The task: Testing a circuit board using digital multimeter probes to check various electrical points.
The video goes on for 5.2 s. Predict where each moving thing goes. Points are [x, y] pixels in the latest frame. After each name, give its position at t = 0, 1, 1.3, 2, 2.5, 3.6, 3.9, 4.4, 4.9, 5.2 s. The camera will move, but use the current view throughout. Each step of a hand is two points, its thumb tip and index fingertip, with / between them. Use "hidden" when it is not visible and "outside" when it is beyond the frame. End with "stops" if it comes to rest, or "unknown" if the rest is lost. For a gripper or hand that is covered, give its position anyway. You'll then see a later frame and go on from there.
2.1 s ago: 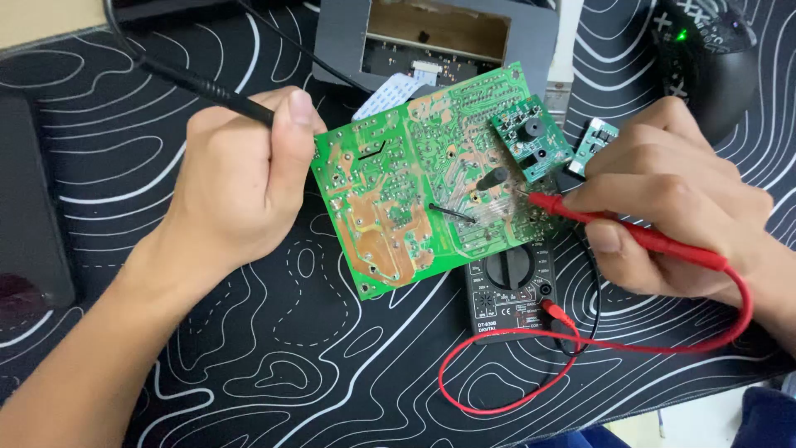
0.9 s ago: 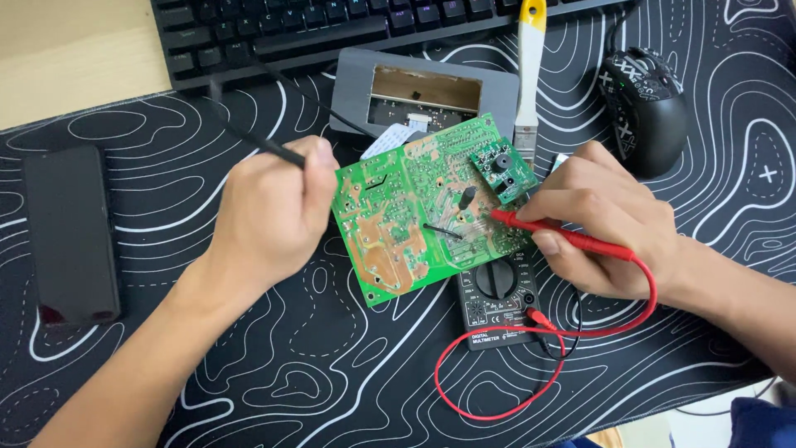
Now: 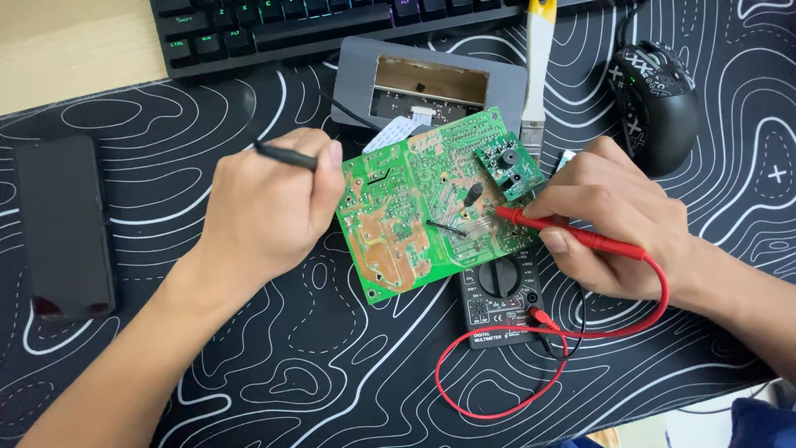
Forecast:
red multimeter probe: [570, 233] [555, 229] [558, 237] [560, 248] [556, 271] [528, 281] [526, 281] [516, 298] [502, 300] [499, 297]
black multimeter probe: [302, 161] [319, 163] [290, 134] [311, 156] [289, 134] [294, 143] [291, 144] [294, 144] [294, 143] [291, 137]
left hand: [328, 147]/[316, 183] [338, 147]/[325, 175] [320, 132]/[324, 189] [329, 147]/[310, 184] [321, 135]/[312, 195] [324, 144]/[314, 184] stops
right hand: [550, 231]/[535, 208] [537, 225]/[521, 200] [539, 232]/[523, 209] [543, 245]/[526, 223] [540, 276]/[517, 245] [524, 286]/[502, 261] [522, 281]/[501, 262] [503, 289]/[489, 271] [479, 277]/[469, 270] [481, 272]/[467, 265]

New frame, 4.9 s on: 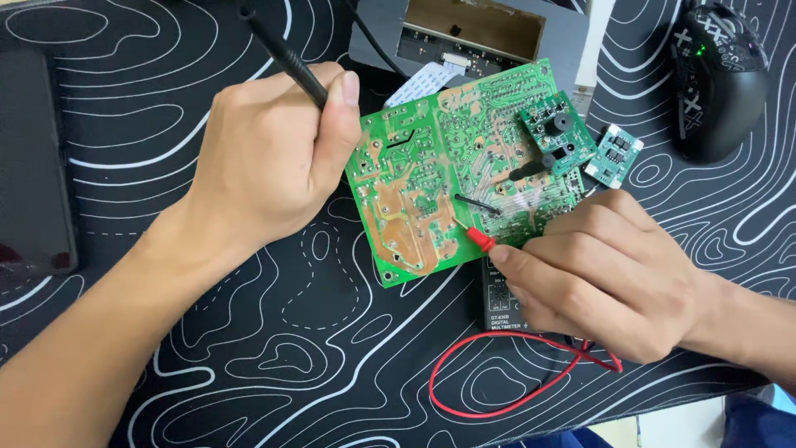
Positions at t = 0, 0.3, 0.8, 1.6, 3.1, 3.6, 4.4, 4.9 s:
red multimeter probe: [537, 286] [534, 283] [523, 272] [529, 278] [519, 276] [517, 279] [540, 302] [542, 293]
black multimeter probe: [306, 80] [303, 72] [313, 83] [306, 72] [318, 87] [301, 70] [326, 107] [313, 93]
left hand: [344, 84]/[319, 140] [344, 83]/[313, 137] [347, 95]/[333, 129] [344, 80]/[313, 137] [348, 88]/[314, 137] [342, 73]/[309, 146] [359, 99]/[327, 129] [346, 91]/[319, 138]
right hand: [511, 258]/[501, 250] [515, 253]/[500, 244] [506, 249]/[488, 225] [513, 251]/[497, 237] [504, 247]/[491, 226] [499, 247]/[488, 225] [507, 302]/[490, 268] [514, 303]/[493, 265]

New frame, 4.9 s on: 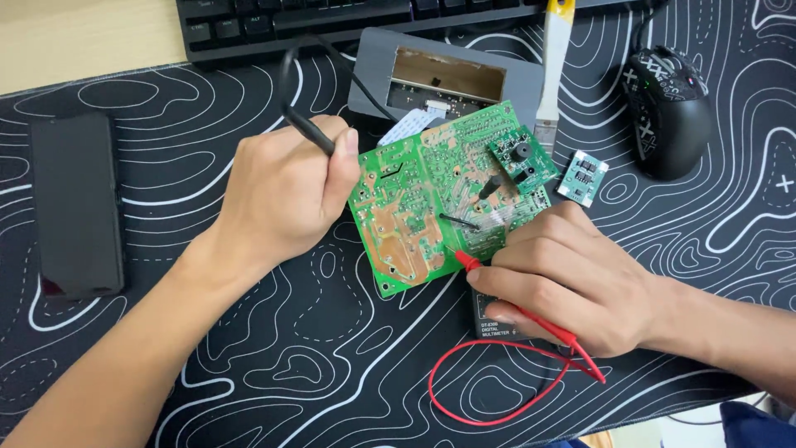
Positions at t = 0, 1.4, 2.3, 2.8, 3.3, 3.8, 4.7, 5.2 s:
red multimeter probe: [517, 299] [580, 259] [594, 228] [607, 231] [602, 231] [612, 219] [613, 230] [612, 234]
black multimeter probe: [320, 139] [306, 124] [298, 122] stops
right hand: [493, 309]/[475, 276] [557, 259]/[534, 242] [568, 224]/[547, 218] [575, 224]/[556, 223] [574, 227]/[549, 218] [582, 210]/[562, 203] [583, 225]/[552, 215] [582, 225]/[557, 214]

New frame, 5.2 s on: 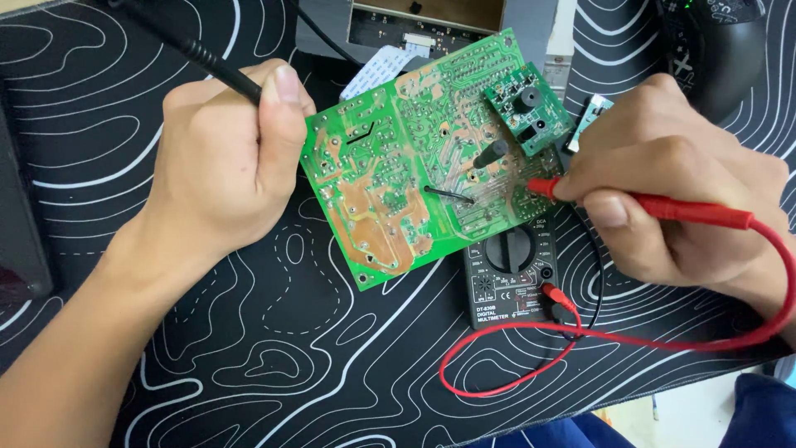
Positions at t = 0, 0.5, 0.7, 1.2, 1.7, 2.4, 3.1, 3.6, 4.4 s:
red multimeter probe: [638, 203] [630, 193] [637, 203] [641, 208] [643, 214] [634, 224] [605, 207] [597, 200] [599, 192]
black multimeter probe: [226, 73] [228, 75] [227, 73] [228, 74] [237, 88] [231, 74] [233, 77] [274, 130] [277, 133]
left hand: [283, 80]/[283, 145] [285, 83]/[285, 144] [286, 83]/[287, 144] [284, 80]/[288, 140] [291, 87]/[294, 130] [285, 83]/[292, 137] [282, 82]/[288, 138] [301, 95]/[275, 126] [301, 97]/[273, 133]
right hand: [599, 193]/[567, 178] [593, 184]/[567, 164] [599, 193]/[564, 172] [596, 212]/[566, 200] [605, 211]/[557, 193] [603, 225]/[554, 203] [569, 217]/[532, 192] [555, 202]/[532, 188] [552, 193]/[533, 184]

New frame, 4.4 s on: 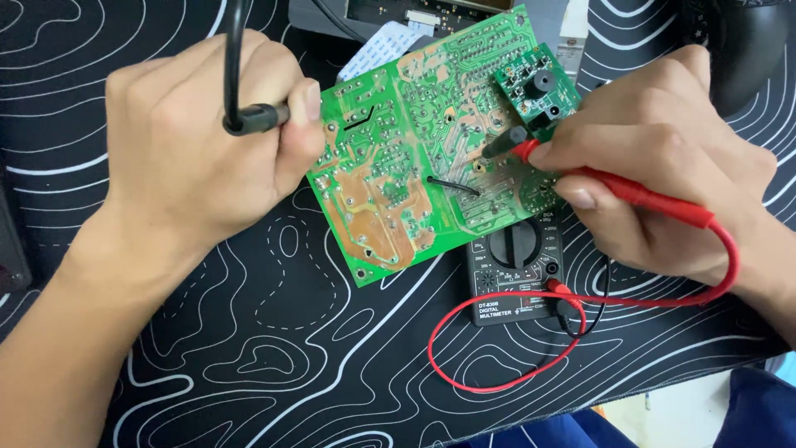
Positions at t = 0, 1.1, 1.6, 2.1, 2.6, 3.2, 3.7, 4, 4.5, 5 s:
large green circuit board: [433, 147] [426, 153] [427, 127] [432, 133] [433, 136] [433, 138] [426, 149] [433, 153] stops
red multimeter probe: [611, 183] [604, 170] [647, 79] [629, 97] [623, 95] [615, 101] [615, 139] [613, 139] [612, 130] [592, 107]
black multimeter probe: [270, 116] [218, 103] [240, 170] [240, 165] [225, 119] [229, 125] [191, 64] [257, 151] [223, 89] [229, 116]
left hand: [295, 78]/[265, 116] [276, 83]/[285, 119] [295, 90]/[301, 112] [300, 87]/[296, 120] [287, 74]/[295, 126] [289, 79]/[298, 122] [266, 65]/[284, 129] [298, 96]/[290, 129] [283, 80]/[296, 116] [287, 86]/[295, 122]
right hand: [563, 184]/[540, 174] [588, 186]/[550, 130] [603, 83]/[561, 95] [576, 92]/[544, 112] [580, 93]/[536, 103] [567, 97]/[535, 101] [567, 140]/[543, 154] [572, 136]/[534, 133] [583, 133]/[536, 116] [567, 118]/[533, 81]

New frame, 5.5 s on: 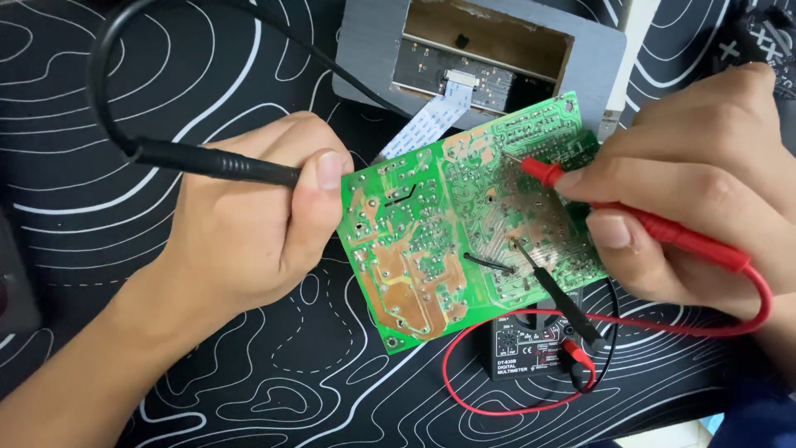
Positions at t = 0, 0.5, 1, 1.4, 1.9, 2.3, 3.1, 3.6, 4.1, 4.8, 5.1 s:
red multimeter probe: [633, 213] [652, 195] [648, 192] [681, 147] [702, 109] [706, 117] [738, 144] [732, 151] [733, 177] [715, 164] [710, 150]
black multimeter probe: [246, 168] [242, 175] [241, 173] [235, 163] [216, 129] [233, 176] [222, 156] [217, 158] stops
left hand: [324, 160]/[329, 185] [325, 160]/[332, 184] [324, 162]/[332, 183] [324, 158]/[329, 186] [313, 141]/[319, 197] [323, 160]/[330, 185] [314, 150]/[327, 183] stops
right hand: [610, 220]/[576, 178] [633, 196]/[579, 165] [623, 192]/[583, 155] [665, 130]/[614, 128] [707, 74]/[634, 98] [715, 82]/[637, 106] [781, 102]/[676, 144] [684, 146]/[646, 139] [623, 196]/[595, 173] [602, 183]/[578, 161] [610, 169]/[590, 153]

